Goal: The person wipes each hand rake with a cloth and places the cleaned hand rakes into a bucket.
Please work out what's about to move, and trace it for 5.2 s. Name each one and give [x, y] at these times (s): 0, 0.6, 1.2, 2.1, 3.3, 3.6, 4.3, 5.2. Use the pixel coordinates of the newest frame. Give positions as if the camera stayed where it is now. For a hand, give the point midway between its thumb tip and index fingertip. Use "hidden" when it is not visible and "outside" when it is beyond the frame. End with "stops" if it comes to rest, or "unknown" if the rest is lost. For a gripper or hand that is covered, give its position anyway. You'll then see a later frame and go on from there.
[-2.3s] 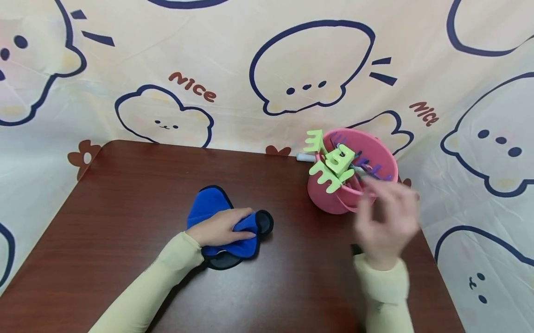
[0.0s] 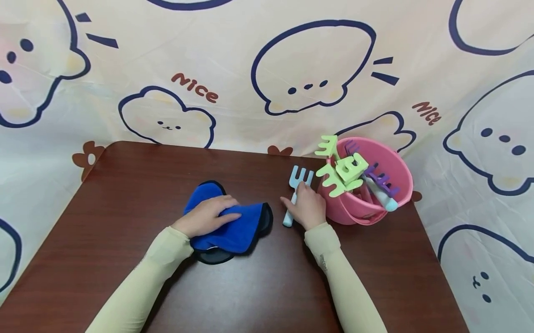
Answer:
blue cloth with black trim: [227, 224] [233, 206] [236, 206] [236, 225] [221, 218] [216, 214] [232, 210] [221, 216]
light blue hand rake: [297, 191] [282, 170] [264, 180] [243, 189] [239, 198] [239, 199] [238, 186] [237, 197]
left hand: [236, 213] [213, 180] [217, 175] [223, 192] [196, 186] [190, 174] [226, 192] [196, 189]
right hand: [285, 197] [277, 183] [262, 192] [241, 208] [242, 212] [244, 211] [241, 210] [239, 215]

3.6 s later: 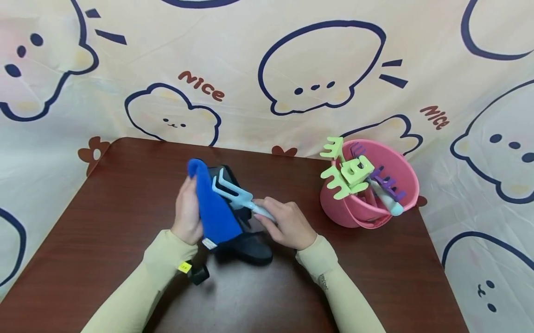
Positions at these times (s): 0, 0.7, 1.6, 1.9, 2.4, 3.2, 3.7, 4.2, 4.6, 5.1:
blue cloth with black trim: [220, 213] [236, 209] [225, 216] [226, 214] [203, 195] [226, 227] [233, 231] [240, 235] [244, 237] [247, 249]
light blue hand rake: [243, 199] [242, 185] [241, 197] [243, 194] [244, 194] [249, 213] [247, 214] [251, 186] [249, 186] [270, 201]
left hand: [195, 173] [231, 191] [201, 187] [201, 185] [175, 162] [220, 201] unknown
right hand: [248, 211] [245, 210] [243, 215] [245, 213] [250, 205] [245, 212] [248, 214] [250, 205] [258, 205] [269, 200]

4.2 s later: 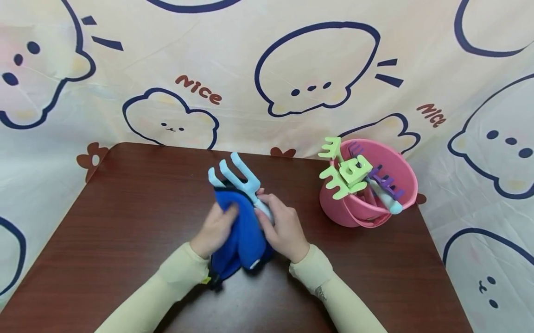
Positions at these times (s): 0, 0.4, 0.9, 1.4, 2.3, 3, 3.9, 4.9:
blue cloth with black trim: [239, 237] [244, 239] [247, 251] [243, 259] [227, 236] [231, 242] [229, 196] [228, 196]
light blue hand rake: [250, 188] [248, 187] [269, 202] [273, 196] [375, 159] [414, 166] [401, 183] [398, 182]
right hand: [250, 206] [257, 206] [268, 201] [280, 194] [382, 172] [418, 165] [418, 173] unknown

